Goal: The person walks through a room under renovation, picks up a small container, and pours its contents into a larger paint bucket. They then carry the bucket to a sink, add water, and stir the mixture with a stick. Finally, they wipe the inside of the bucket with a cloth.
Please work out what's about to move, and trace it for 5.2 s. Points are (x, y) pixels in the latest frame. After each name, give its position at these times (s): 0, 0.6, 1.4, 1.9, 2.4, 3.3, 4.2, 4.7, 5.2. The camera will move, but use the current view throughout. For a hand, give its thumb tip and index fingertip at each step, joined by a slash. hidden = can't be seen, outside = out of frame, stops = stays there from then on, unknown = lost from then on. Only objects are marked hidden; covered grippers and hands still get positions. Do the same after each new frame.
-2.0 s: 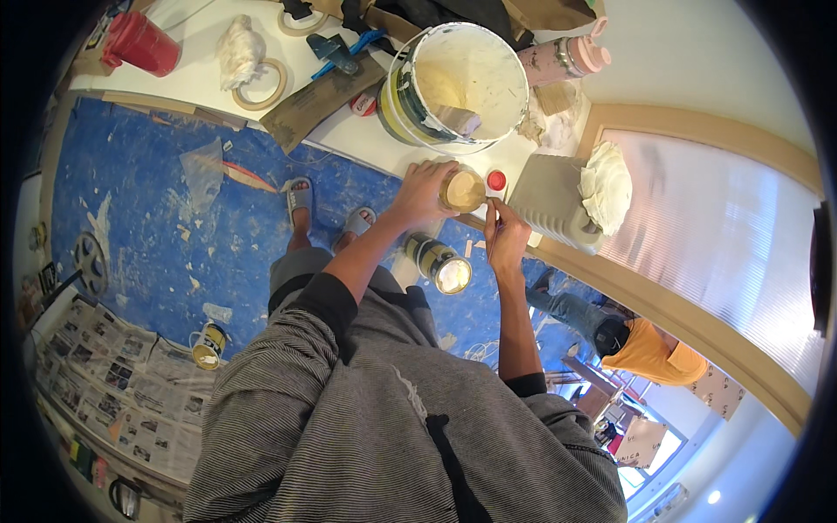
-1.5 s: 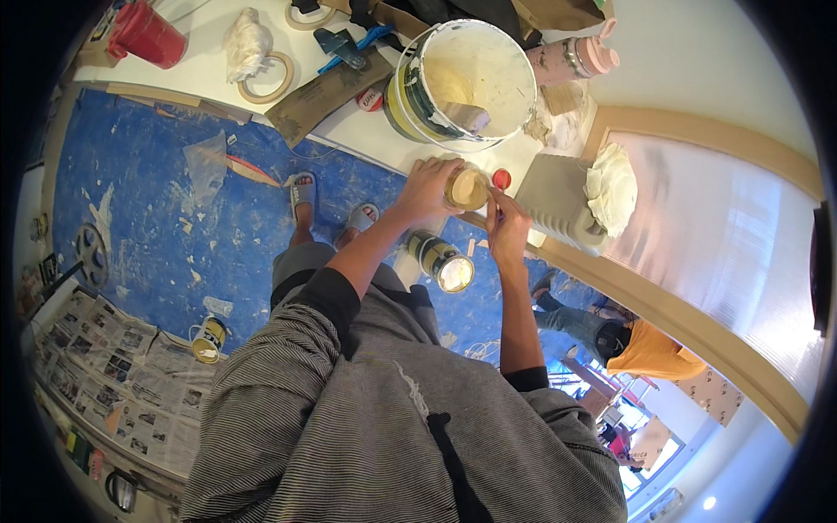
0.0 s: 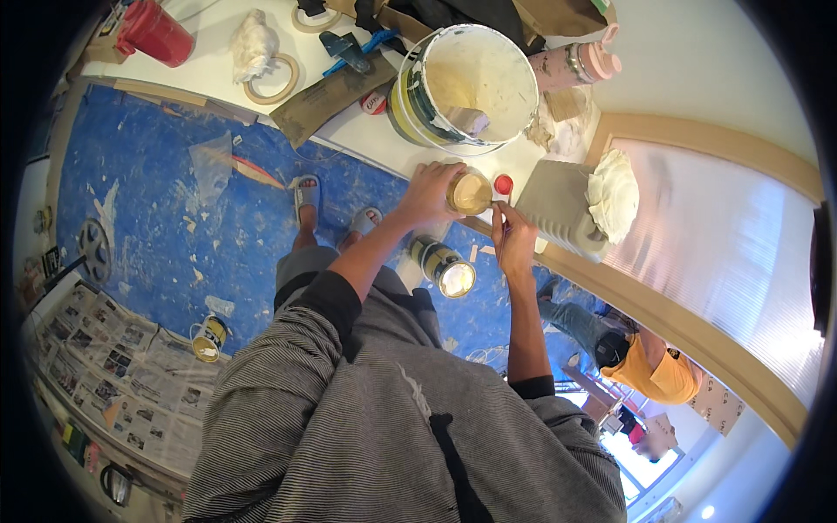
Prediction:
small cup of beige putty: (469, 194) (468, 193) (470, 193) (470, 193) (470, 193) (465, 195) (461, 195) (360, 360) (310, 506)
small putty scraper: (494, 204) (471, 208) (500, 188) (500, 188) (500, 188) (497, 192) (493, 194) (390, 382) outside
left hand: (462, 218)/(465, 168) (461, 216)/(464, 164) (376, 205)/(378, 174) (232, 290)/(226, 288) (228, 192)/(222, 195) (436, 220)/(461, 159) (445, 201)/(480, 159) (345, 344)/(407, 337) (294, 488)/(346, 500)
right hand: (496, 211)/(496, 204) (486, 210)/(484, 203) (516, 214)/(528, 199) (436, 254)/(440, 239) (385, 345)/(382, 348) (346, 371)/(340, 371) (247, 352)/(249, 348) (192, 348)/(193, 343) (185, 370)/(186, 365)

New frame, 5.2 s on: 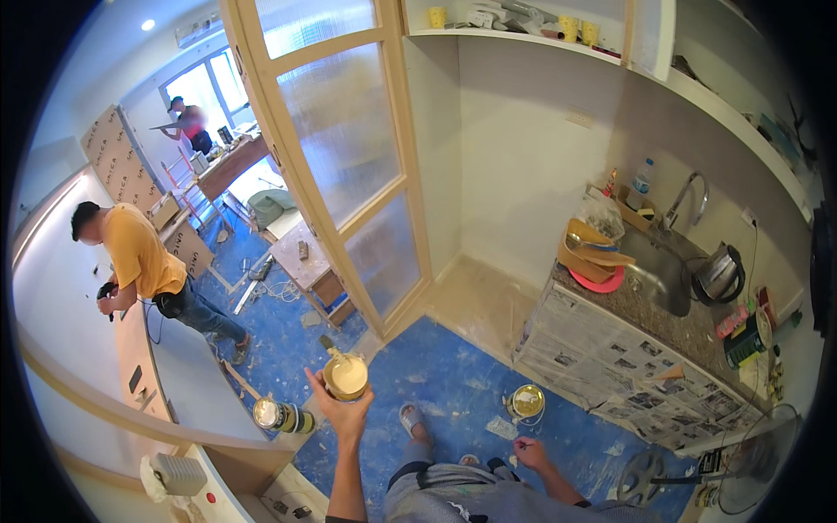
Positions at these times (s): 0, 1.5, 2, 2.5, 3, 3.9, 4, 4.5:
small cup of beige putty: (345, 377) (350, 171) hidden hidden hidden hidden hidden (310, 216)
small putty scraper: (331, 349) (340, 154) (346, 155) (356, 145) (358, 134) (319, 174) (314, 179) (287, 211)
left hand: (368, 388)/(308, 369) (367, 205)/(339, 194) (375, 201)/(346, 196) (385, 197)/(360, 187) (386, 184)/(356, 181) (378, 186)/(347, 184) (377, 186)/(346, 186) (341, 242)/(304, 252)
right hand: (515, 445)/(515, 444) (391, 218)/(391, 221) (387, 216)/(384, 216) (392, 213)/(390, 212) (389, 220)/(387, 222) (387, 228)/(385, 228) (387, 230)/(384, 230) (362, 268)/(361, 268)

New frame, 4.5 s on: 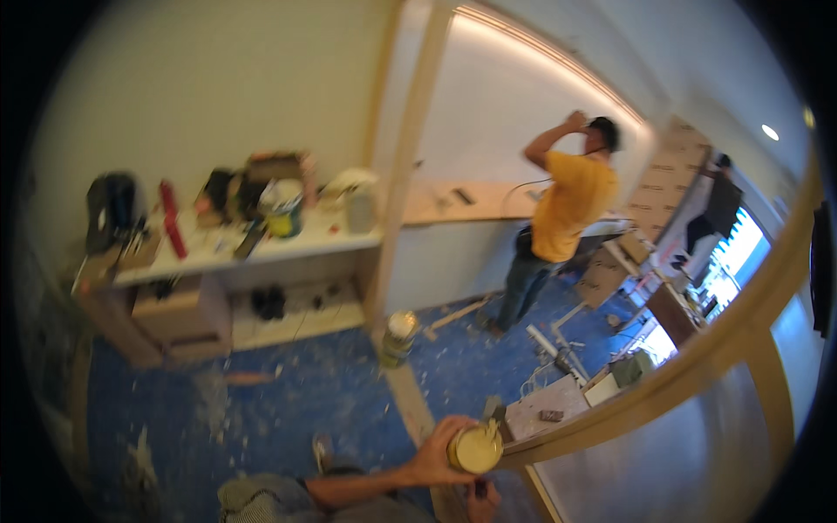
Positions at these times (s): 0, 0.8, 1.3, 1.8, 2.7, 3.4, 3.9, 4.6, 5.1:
small cup of beige putty: (476, 448) (289, 268) (314, 234) (320, 225) stops
white paint bucket with green label: (281, 208) (281, 208) (281, 208) (281, 208) (281, 208) (284, 205) (287, 220) (293, 194) (382, 266)
wooden stirring stick: hidden (273, 194) (273, 194) (273, 194) (273, 194) (281, 191) (293, 190) (305, 171) (403, 260)
small putty scraper: (493, 416) (293, 251) (315, 223) (320, 215) stops
thin metal blade tool: hidden (341, 312) (325, 233) (329, 227) stops
left hand: (475, 474)/(478, 424) (302, 289)/(286, 263) (321, 251)/(311, 234) (327, 247)/(310, 228) (252, 229)/(246, 214) (265, 211)/(265, 210) (263, 227)/(266, 224) (260, 197)/(277, 191) (347, 258)/(368, 252)
right hand: (475, 482)/(476, 481) (340, 319)/(342, 315) (326, 241)/(327, 233) (329, 240)/(328, 230) (285, 211)/(287, 198) (283, 200)/(283, 194) (296, 193)/(302, 190) (308, 171)/(326, 173) (402, 262)/(411, 269)

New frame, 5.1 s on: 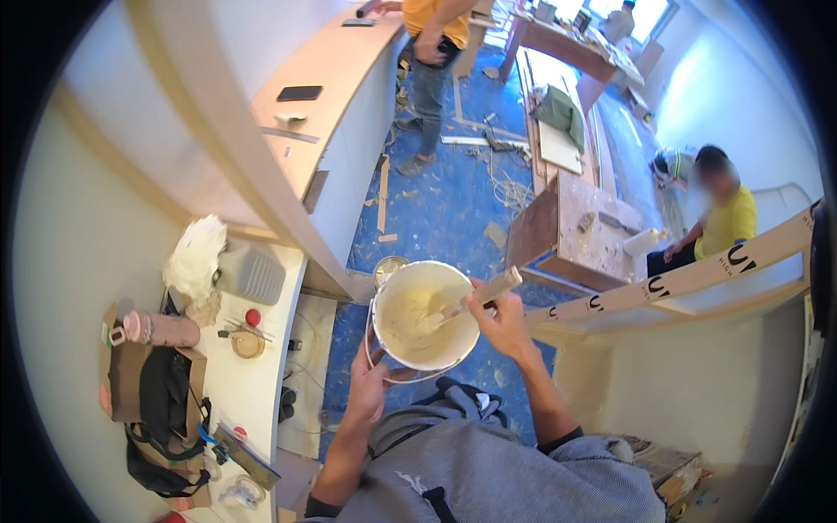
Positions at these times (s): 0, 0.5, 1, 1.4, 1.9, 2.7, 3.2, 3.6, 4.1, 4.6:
white paint bucket with green label: (424, 318) (437, 243) (416, 197) (413, 148) (414, 135) (417, 152) (419, 148) (421, 142) (418, 149) (412, 154)
wooden stirring stick: (473, 299) (491, 214) (459, 165) (452, 116) (452, 94) (449, 111) (450, 111) (454, 107) (451, 107) (445, 96)
left hand: (390, 371)/(378, 322) (407, 290)/(391, 258) (384, 212)/(380, 211) (390, 168)/(371, 169) (397, 154)/(367, 157) (398, 180)/(370, 178) (401, 180)/(369, 173) (406, 174)/(372, 168) (407, 179)/(374, 178) (405, 187)/(373, 191)
right hand: (469, 300)/(472, 286) (478, 217)/(478, 211) (455, 160)/(458, 163) (445, 120)/(445, 113) (451, 101)/(440, 89) (454, 117)/(446, 108) (454, 119)/(449, 108) (451, 115)/(445, 105) (451, 114)/(445, 106) (446, 106)/(436, 88)

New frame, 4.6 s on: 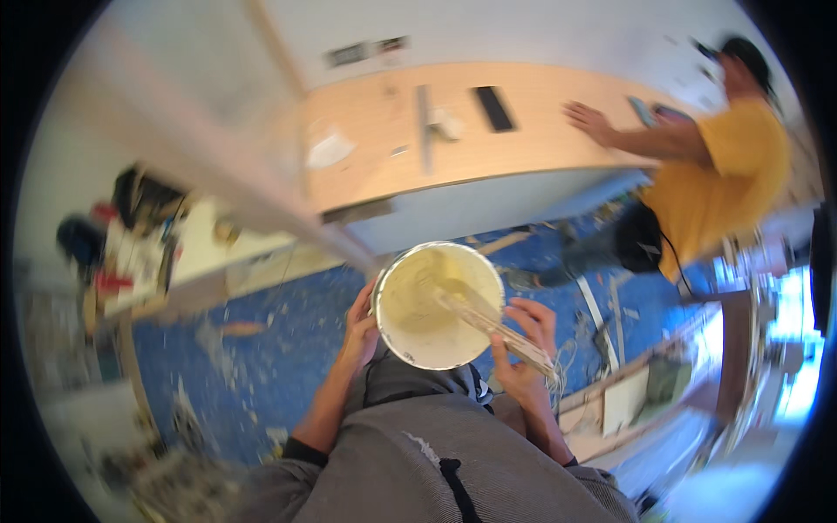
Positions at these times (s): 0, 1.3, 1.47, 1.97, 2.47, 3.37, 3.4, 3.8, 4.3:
white paint bucket with green label: (437, 305) (200, 520) outside outside outside stops
wooden stirring stick: (497, 331) (179, 503) outside outside outside stops
left hand: (381, 320)/(379, 279) outside outside outside outside stops
right hand: (489, 335)/(509, 309) (158, 444)/(157, 444) (147, 473)/(146, 473) outside outside outside stops

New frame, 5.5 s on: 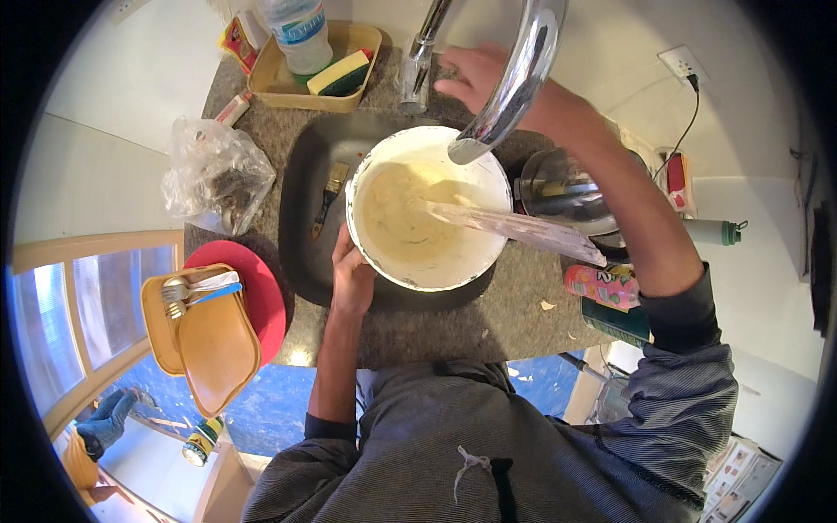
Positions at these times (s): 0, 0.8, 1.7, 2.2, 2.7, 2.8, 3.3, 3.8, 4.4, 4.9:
white paint bucket with green label: (429, 209) (475, 325) (441, 343) (442, 367) (447, 355) (449, 347) (452, 347) (446, 357) stops
wooden stirring stick: (514, 228) (542, 372) (513, 417) (491, 415) (486, 418) (490, 419) (486, 385) (486, 403) (472, 433) (478, 384)
left hand: (367, 247)/(367, 211) (404, 363)/(381, 308) (401, 394)/(375, 360) (449, 403)/(380, 372) (454, 399)/(368, 375) (441, 399)/(375, 371) (411, 393)/(376, 362) (424, 381)/(363, 383) (422, 378)/(367, 373) (420, 387)/(370, 375)
right hand: (443, 85)/(449, 74) (548, 391)/(560, 361) (503, 423)/(495, 419) (452, 398)/(474, 407) (435, 412)/(469, 425) (443, 415)/(475, 424) (437, 372)/(469, 386) (424, 400)/(459, 413) (419, 422)/(454, 428) (423, 378)/(460, 389)

